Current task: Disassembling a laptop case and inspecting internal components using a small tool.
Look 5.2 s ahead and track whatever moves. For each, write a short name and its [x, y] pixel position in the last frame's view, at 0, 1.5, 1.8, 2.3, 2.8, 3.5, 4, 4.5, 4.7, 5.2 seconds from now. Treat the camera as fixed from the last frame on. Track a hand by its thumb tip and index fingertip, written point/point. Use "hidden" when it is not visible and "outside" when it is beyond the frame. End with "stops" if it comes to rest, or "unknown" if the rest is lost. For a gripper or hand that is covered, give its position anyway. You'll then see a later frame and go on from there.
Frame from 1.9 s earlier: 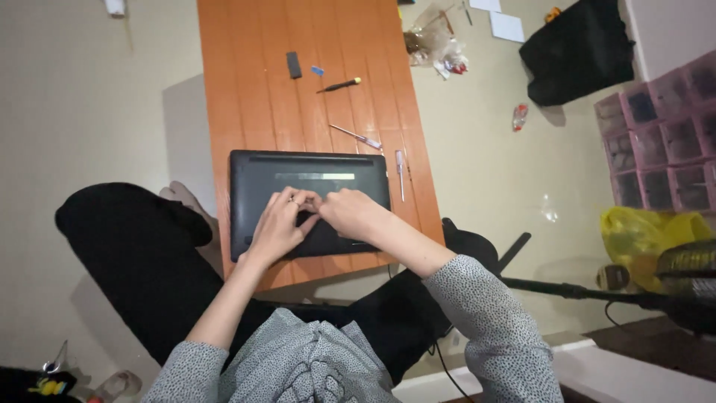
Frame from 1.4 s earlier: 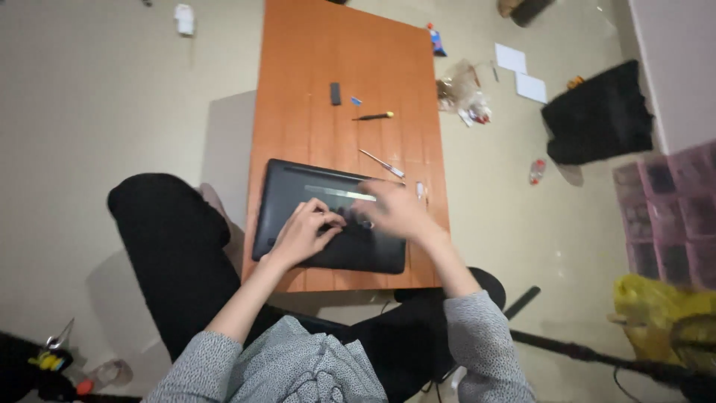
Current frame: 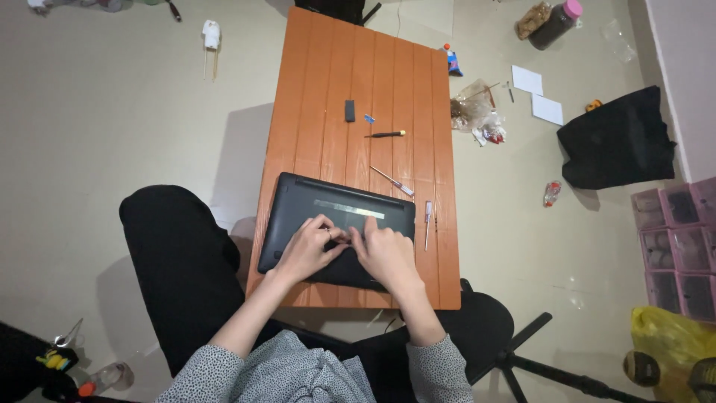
black precision screwdriver with blue cap: hidden hidden hidden hidden hidden [421, 212] [490, 267] [480, 278] [479, 284] [431, 253]
left hand: [338, 249]/[339, 245] [345, 248]/[341, 245] [347, 247]/[341, 244] [348, 245]/[336, 245] [348, 245]/[340, 242] [350, 259]/[345, 223] [343, 250]/[347, 237] [335, 246]/[345, 235] [334, 245]/[344, 236] [317, 246]/[337, 220]
right hand: [354, 234]/[370, 238] [370, 246]/[351, 237] [359, 237]/[351, 238] [358, 233]/[348, 236] [374, 240]/[342, 228] [431, 212]/[420, 226] [504, 278]/[484, 304] [466, 280]/[479, 320] [464, 285]/[475, 328] [437, 263]/[430, 254]

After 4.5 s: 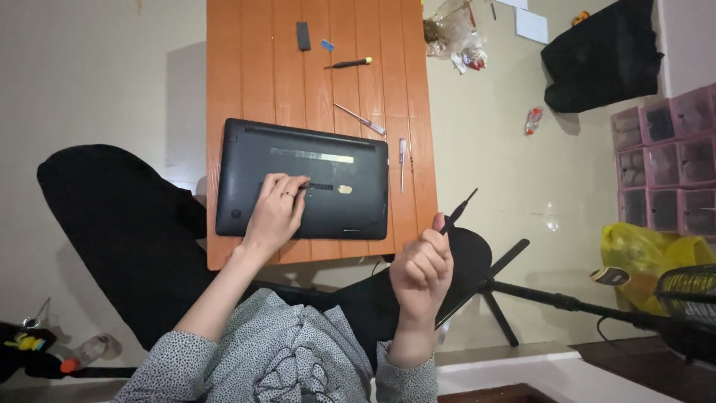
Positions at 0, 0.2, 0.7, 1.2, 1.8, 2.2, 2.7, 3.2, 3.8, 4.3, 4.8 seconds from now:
black precision screwdriver with blue cap: [455, 214] [454, 220] [404, 191] [338, 193] [332, 188] [330, 184] [328, 181] [326, 184] [328, 181] stops
left hand: [301, 192]/[309, 180] [299, 191]/[309, 180] [282, 194]/[299, 163] [294, 189]/[314, 184] [310, 191]/[312, 190] [310, 193]/[309, 191] [311, 195]/[312, 186] [308, 196]/[300, 185] [311, 197]/[300, 195] [313, 195]/[299, 195] [311, 194]/[304, 180]
right hand: [441, 218]/[453, 258] [438, 223]/[450, 266] [411, 202]/[403, 193] [330, 201]/[330, 195] [325, 197]/[325, 187] [317, 200]/[320, 184] [317, 188]/[316, 185] [313, 188]/[313, 187] [316, 185]/[314, 184] stops

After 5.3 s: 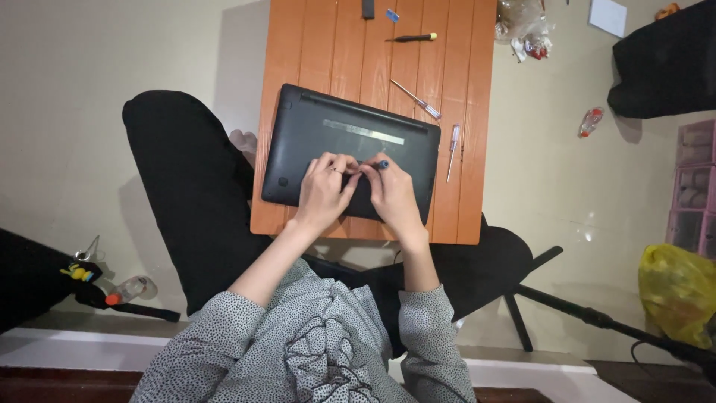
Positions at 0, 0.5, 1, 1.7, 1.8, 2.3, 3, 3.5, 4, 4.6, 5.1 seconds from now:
left hand: [356, 178]/[354, 171] [354, 178]/[346, 171] [355, 178]/[344, 170] [353, 178]/[359, 146] [356, 177]/[366, 145] [366, 177]/[364, 159] [364, 171]/[357, 161] [356, 173]/[359, 169] [357, 176]/[358, 168] [353, 177]/[366, 152] [356, 173]/[360, 168]
right hand: [366, 167]/[362, 170] [362, 164]/[358, 166] [363, 169]/[362, 164] [371, 168]/[374, 158] [372, 170]/[374, 160] [377, 162]/[372, 157] [362, 161]/[372, 162] [364, 165]/[364, 160] [372, 153]/[380, 153] [365, 164]/[366, 164] [365, 157]/[377, 159]

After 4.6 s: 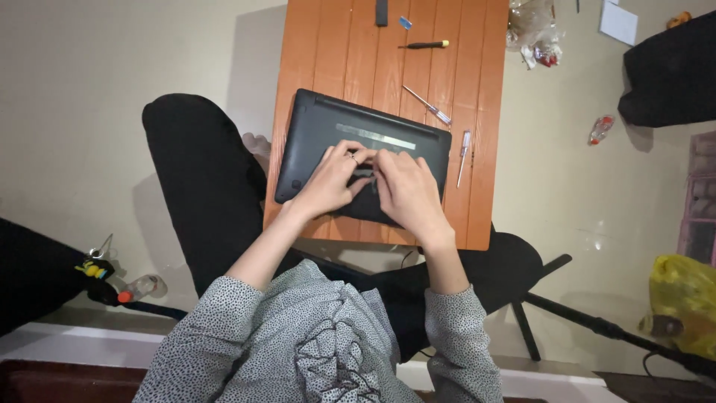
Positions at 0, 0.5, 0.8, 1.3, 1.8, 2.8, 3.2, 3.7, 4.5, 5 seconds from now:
left hand: [362, 184]/[376, 160] [365, 180]/[369, 176] [366, 180]/[369, 175] [369, 187]/[375, 161] [369, 183]/[365, 179] [368, 185]/[370, 177] [373, 182]/[366, 174] [373, 182]/[377, 161] [375, 183]/[369, 173] [371, 182]/[375, 178]
right hand: [375, 172]/[376, 172] [375, 165]/[387, 167] [380, 165]/[391, 168] [380, 173]/[379, 180] [390, 177]/[376, 184] [391, 179]/[384, 170] [383, 181]/[378, 162] [394, 179]/[387, 161] [377, 173]/[386, 159] [381, 175]/[386, 158]

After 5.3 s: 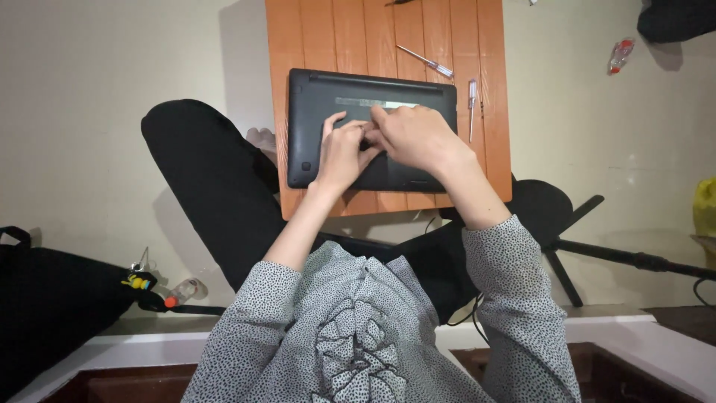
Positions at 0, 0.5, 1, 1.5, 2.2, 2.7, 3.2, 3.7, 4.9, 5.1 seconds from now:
left hand: [379, 149]/[372, 143] [375, 158]/[374, 106] [376, 148]/[373, 142] [377, 152]/[381, 128] [378, 146]/[381, 141] [377, 145]/[380, 140] [378, 143]/[381, 136] [379, 146]/[383, 139] [378, 145]/[378, 136] [377, 144]/[376, 136]
right hand: [379, 133]/[384, 120] [390, 136]/[383, 131] [378, 143]/[376, 123] [398, 126]/[393, 122] [395, 133]/[396, 121] [408, 142]/[390, 131] [393, 123]/[408, 114] [400, 130]/[391, 125] [398, 135]/[392, 129] [386, 125]/[406, 117]

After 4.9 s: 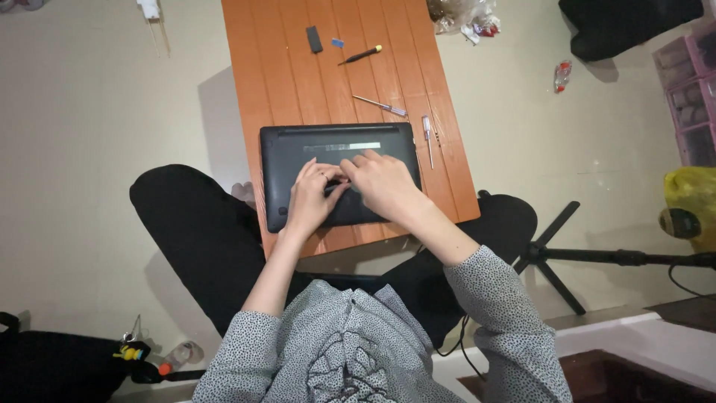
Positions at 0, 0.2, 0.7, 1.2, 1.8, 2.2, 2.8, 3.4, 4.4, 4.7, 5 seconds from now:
black precision screwdriver with blue cap: hidden hidden hidden hidden [351, 178] [357, 170] [349, 175] [354, 177] [421, 144] [478, 149] [481, 158]
right hand: [360, 176]/[354, 172] [347, 169]/[365, 159] [362, 174]/[350, 174] [345, 177]/[358, 171] [373, 179]/[350, 168] [350, 178]/[363, 156] [375, 172]/[344, 163] [361, 166]/[365, 164] [432, 149]/[425, 146] [492, 159]/[500, 157] [500, 162]/[505, 161]

